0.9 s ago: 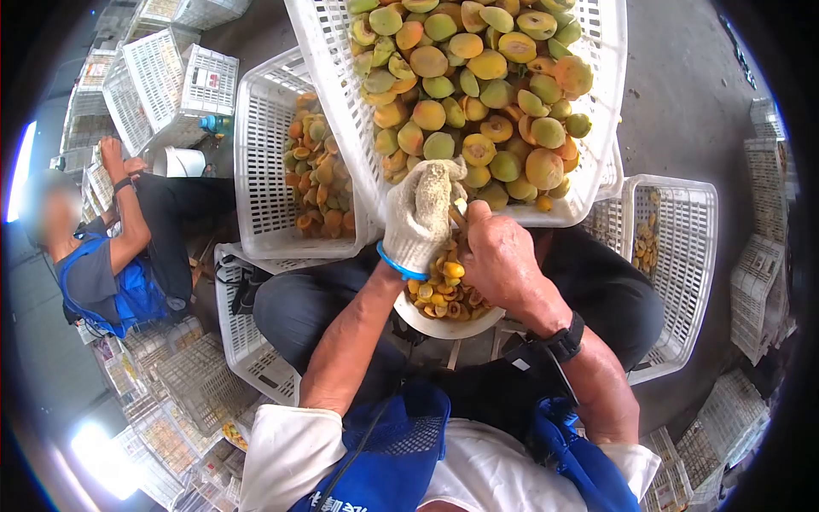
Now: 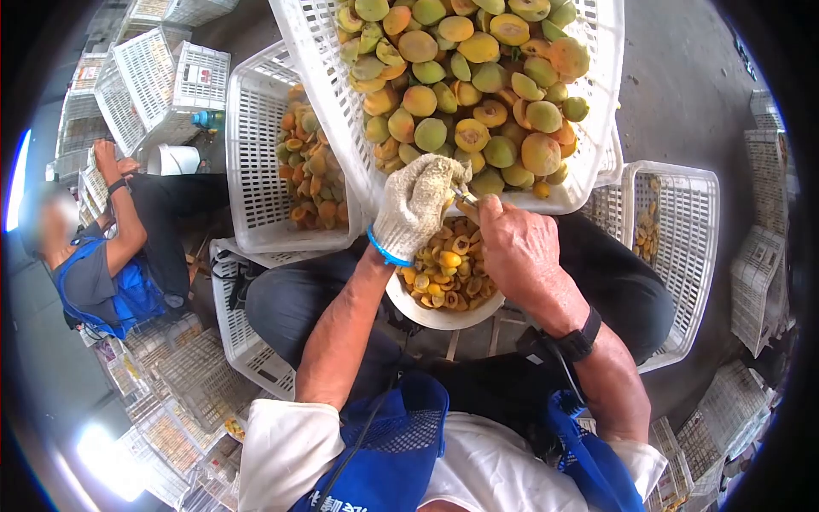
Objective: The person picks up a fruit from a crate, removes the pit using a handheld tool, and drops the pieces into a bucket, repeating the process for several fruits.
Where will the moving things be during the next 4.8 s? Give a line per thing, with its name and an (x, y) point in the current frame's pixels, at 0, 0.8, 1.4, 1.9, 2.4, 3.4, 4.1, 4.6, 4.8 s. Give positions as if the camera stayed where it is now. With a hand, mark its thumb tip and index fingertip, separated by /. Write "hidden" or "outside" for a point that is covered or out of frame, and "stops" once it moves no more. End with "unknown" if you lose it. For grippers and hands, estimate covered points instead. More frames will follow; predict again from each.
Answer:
metal pitting tool with wooden handle: (468, 205) (481, 226) (486, 228) (477, 256) (476, 268) (464, 286) (474, 254) (487, 230) (494, 227)
yellow-green fruit half: (454, 186) (472, 212) (472, 221) (477, 230) (473, 245) hidden hidden hidden hidden
left hand: (445, 170)/(458, 175) (472, 201)/(480, 202) (473, 210)/(479, 210) (475, 221)/(478, 220) (470, 232)/(476, 234) (298, 179)/(286, 159) (448, 253)/(467, 231) (479, 166)/(469, 116) (481, 159)/(482, 113)
right hand: (495, 232)/(495, 219) (505, 256)/(505, 245) (503, 265)/(503, 252) (491, 282)/(491, 263) (490, 286)/(491, 272) (488, 308)/(489, 297) (494, 282)/(496, 269) (502, 271)/(511, 253) (504, 267)/(515, 252)

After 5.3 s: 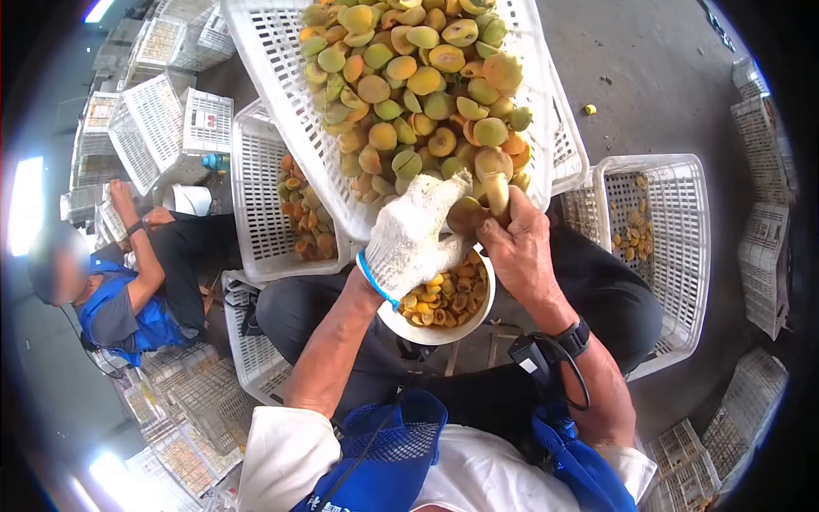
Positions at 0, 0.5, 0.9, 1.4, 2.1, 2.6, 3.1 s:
metal pitting tool with wooden handle: (496, 193) (451, 182) (444, 207) (439, 205) (443, 209) (447, 237) (444, 244)
yellow-green fruit half: (465, 215) (427, 209) (418, 200) (424, 196) (434, 201) (436, 219) (433, 228)
left hand: (462, 234)/(462, 181) (416, 191)/(433, 187) (386, 179)/(420, 176) (401, 184)/(418, 177) (432, 194)/(420, 176) (425, 199)/(441, 205) (420, 203)/(443, 216)
right hand: (483, 215)/(493, 213) (440, 209)/(460, 198) (459, 242)/(464, 227) (459, 235)/(461, 225) (454, 244)/(457, 229) (461, 262)/(466, 252) (452, 273)/(461, 266)

